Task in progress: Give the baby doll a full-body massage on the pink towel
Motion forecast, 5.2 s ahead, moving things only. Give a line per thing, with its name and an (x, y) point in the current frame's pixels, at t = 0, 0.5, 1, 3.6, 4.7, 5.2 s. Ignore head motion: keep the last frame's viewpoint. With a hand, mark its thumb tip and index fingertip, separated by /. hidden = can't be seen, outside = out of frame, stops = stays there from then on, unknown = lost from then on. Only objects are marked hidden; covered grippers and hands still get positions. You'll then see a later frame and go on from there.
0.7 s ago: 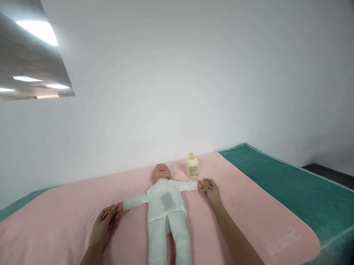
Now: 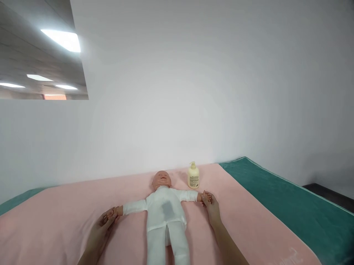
right hand: (203, 193)/(204, 192) (205, 191)/(203, 194) (205, 192)/(205, 191) (174, 213)/(168, 205) (204, 192)/(202, 194) (204, 192)/(202, 194)

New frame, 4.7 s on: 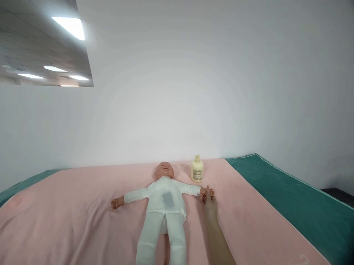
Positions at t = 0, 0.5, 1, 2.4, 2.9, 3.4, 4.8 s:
left hand: (172, 164)/(174, 166) (166, 173)/(166, 169) (144, 230)/(142, 218) (166, 227)/(171, 213) (159, 238)/(166, 224) (154, 236)/(155, 222) (170, 237)/(176, 229)
right hand: (208, 187)/(205, 188) (207, 187)/(205, 188) (181, 202)/(178, 191) (208, 189)/(204, 192) (201, 191)/(202, 187) (181, 203)/(176, 195) (204, 190)/(203, 192)

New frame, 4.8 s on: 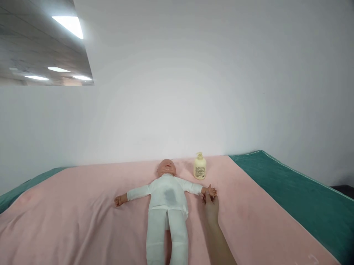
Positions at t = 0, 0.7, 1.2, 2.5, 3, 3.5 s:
left hand: (172, 235)/(178, 227) (167, 223)/(172, 223) (156, 219)/(159, 206) unknown
right hand: (207, 188)/(206, 189) (204, 188)/(206, 184) (183, 201)/(176, 194) (209, 187)/(206, 189) (208, 188)/(206, 189) (193, 192)/(193, 184)

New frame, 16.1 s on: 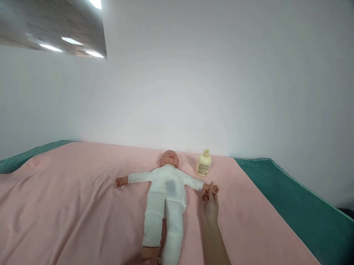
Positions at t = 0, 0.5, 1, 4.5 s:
right hand: (211, 186)/(210, 182) (210, 186)/(209, 183) (182, 194)/(180, 185) (183, 203)/(181, 188)

